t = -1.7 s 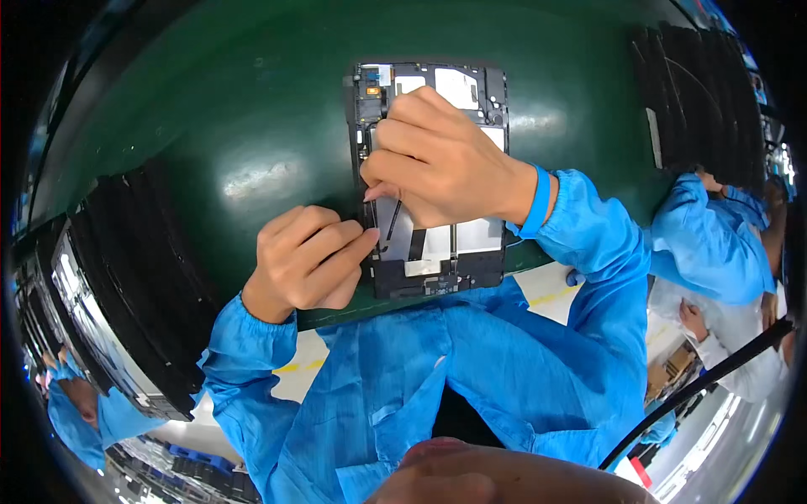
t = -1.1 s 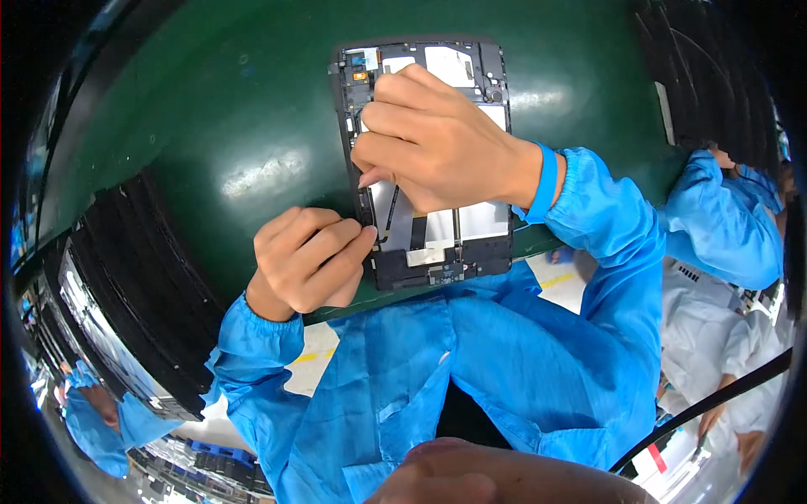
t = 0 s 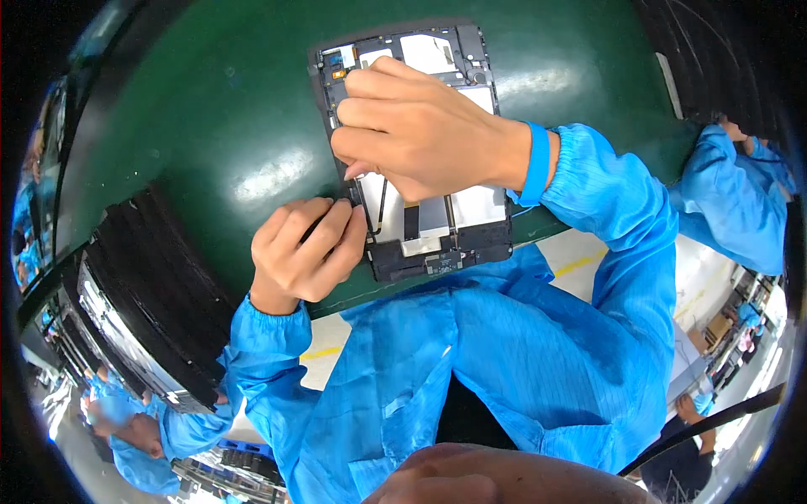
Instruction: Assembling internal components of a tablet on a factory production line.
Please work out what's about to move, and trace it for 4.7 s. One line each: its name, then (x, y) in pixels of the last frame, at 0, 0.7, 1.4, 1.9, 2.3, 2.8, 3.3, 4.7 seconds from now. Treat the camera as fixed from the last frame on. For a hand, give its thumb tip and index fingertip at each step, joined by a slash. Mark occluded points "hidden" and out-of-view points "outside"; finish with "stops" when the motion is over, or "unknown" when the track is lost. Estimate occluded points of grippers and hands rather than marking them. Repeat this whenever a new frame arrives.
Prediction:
left hand: (337, 229)/(360, 211) (328, 201)/(347, 184) (323, 195)/(344, 175) (330, 191)/(348, 181) (320, 190)/(336, 174) (306, 175)/(324, 148) (316, 168)/(340, 149) (314, 138)/(324, 115)
right hand: (358, 171)/(365, 153) (346, 162)/(353, 148) (346, 159)/(355, 144) (348, 161)/(355, 144) (338, 151)/(348, 138) (316, 151)/(320, 132) (333, 126)/(329, 116) (341, 82)/(330, 67)

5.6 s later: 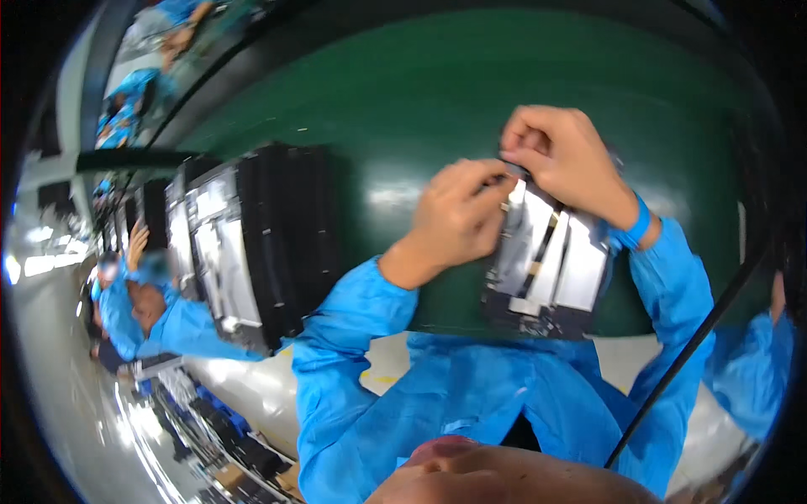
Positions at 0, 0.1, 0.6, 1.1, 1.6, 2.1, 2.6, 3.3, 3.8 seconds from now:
open tablet chassis with flex cables: (552, 246) (543, 243) (529, 241) (529, 240) (528, 234) (526, 225) (521, 191) (435, 2) (402, 10)
left hand: (487, 201)/(513, 185) (478, 199)/(505, 181) (474, 199)/(498, 185) (483, 195)/(502, 181) (483, 193)/(501, 182) (497, 234)/(511, 197) (510, 273)/(550, 244) (460, 52)/(461, 25) (463, 209)/(476, 198)
right hand: (511, 157)/(510, 149) (505, 156)/(505, 148) (511, 160)/(508, 152) (513, 159)/(504, 151) (503, 157)/(500, 157) (493, 159)/(473, 116) (508, 148)/(500, 100) (638, 105)/(642, 62) (474, 170)/(463, 144)

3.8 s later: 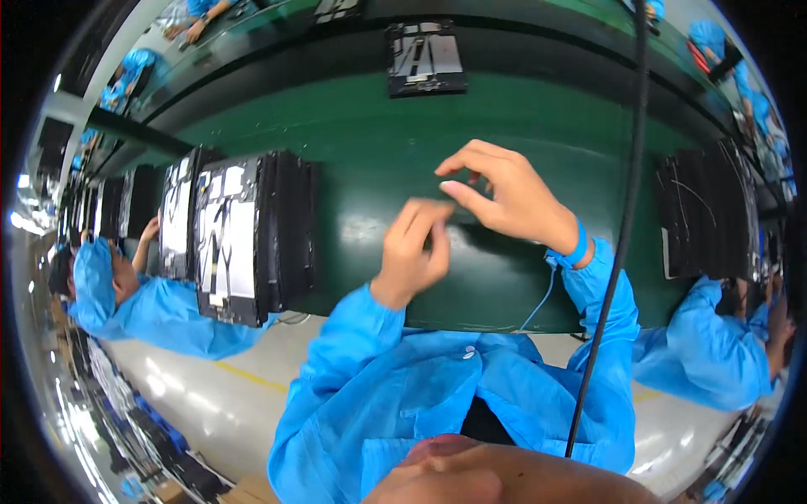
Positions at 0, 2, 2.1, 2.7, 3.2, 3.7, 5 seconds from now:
open tablet chassis with flex cables: (230, 239) (482, 228) (479, 228) (479, 227) (488, 233) (491, 263) (488, 269)
left hand: (433, 224)/(445, 214) (551, 487)/(584, 494) (560, 485)/(590, 492) (551, 448)/(572, 461) (570, 427)/(585, 439) (442, 206)/(458, 182) (438, 243)/(459, 187)
right hand: (448, 190)/(442, 172) (526, 166)/(521, 147) (525, 163)/(519, 144) (525, 165)/(519, 145) (537, 170)/(531, 148) (523, 192)/(508, 159) (488, 188)/(488, 184)

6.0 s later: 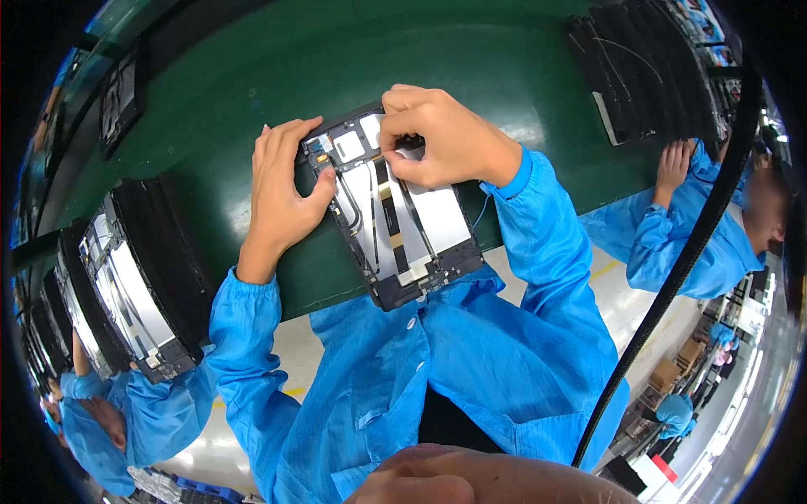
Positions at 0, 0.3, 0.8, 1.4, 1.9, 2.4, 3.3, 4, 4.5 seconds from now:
left hand: (327, 171)/(320, 120) (326, 175)/(319, 121) (320, 185)/(318, 120) (319, 185)/(315, 119) (319, 196)/(316, 181) (323, 205)/(326, 192) (329, 210)/(327, 190) (319, 205)/(326, 187) (333, 204)/(360, 182)
right hand: (395, 154)/(393, 147) (403, 169)/(398, 161) (405, 157)/(399, 151) (404, 142)/(401, 136) (410, 173)/(411, 162) (409, 176)/(414, 167) (410, 175)/(414, 169) (405, 173)/(409, 162) (401, 143)/(393, 138)

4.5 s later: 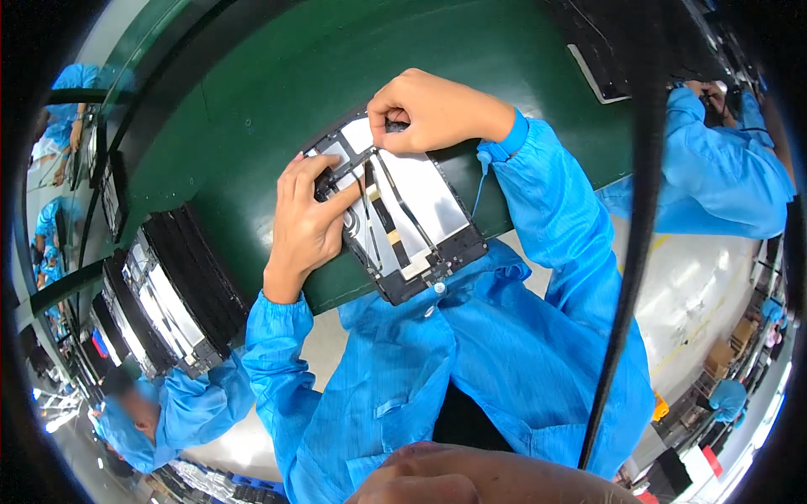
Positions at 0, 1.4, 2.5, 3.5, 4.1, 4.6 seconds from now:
left hand: (339, 208)/(360, 185) (362, 190)/(381, 156) (357, 190)/(385, 148) (359, 191)/(387, 150) (364, 189)/(384, 150) (360, 183)/(383, 145)
right hand: (389, 142)/(383, 138) (406, 140)/(413, 131) (402, 139)/(409, 131) (369, 137)/(365, 128) (362, 138)/(362, 130) (361, 137)/(360, 130)

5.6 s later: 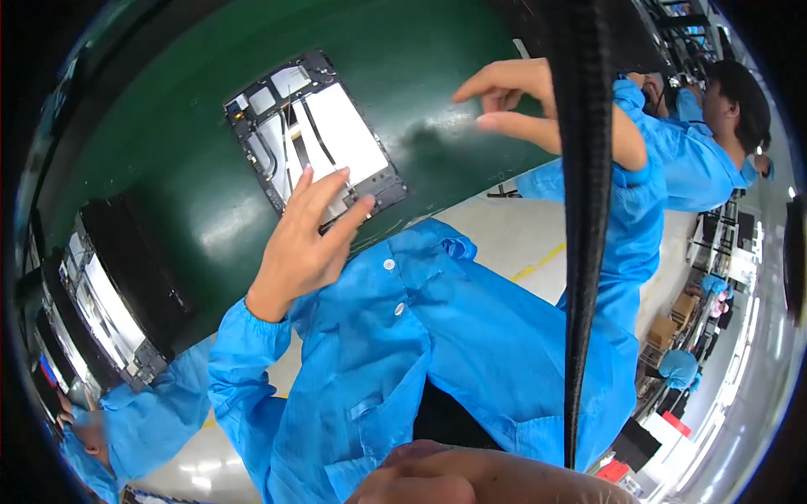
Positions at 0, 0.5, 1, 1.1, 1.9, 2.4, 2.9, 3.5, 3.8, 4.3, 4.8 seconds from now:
left hand: (339, 233)/(368, 197) (258, 202)/(265, 183) (282, 238)/(290, 207) (282, 236)/(291, 205) (263, 198)/(277, 178) (259, 202)/(273, 174) (260, 201)/(274, 172) (259, 195)/(271, 172) (250, 196)/(259, 174) (253, 178)/(266, 159) (249, 174)/(260, 153)
right hand: (469, 132)/(451, 109) (313, 150)/(298, 150) (303, 171)/(295, 164) (302, 167)/(291, 164) (286, 148)/(274, 143) (287, 143)/(275, 144) (284, 145)/(279, 141) (280, 148)/(272, 143) (265, 163)/(256, 158) (254, 146)/(254, 131) (255, 132)/(257, 116)

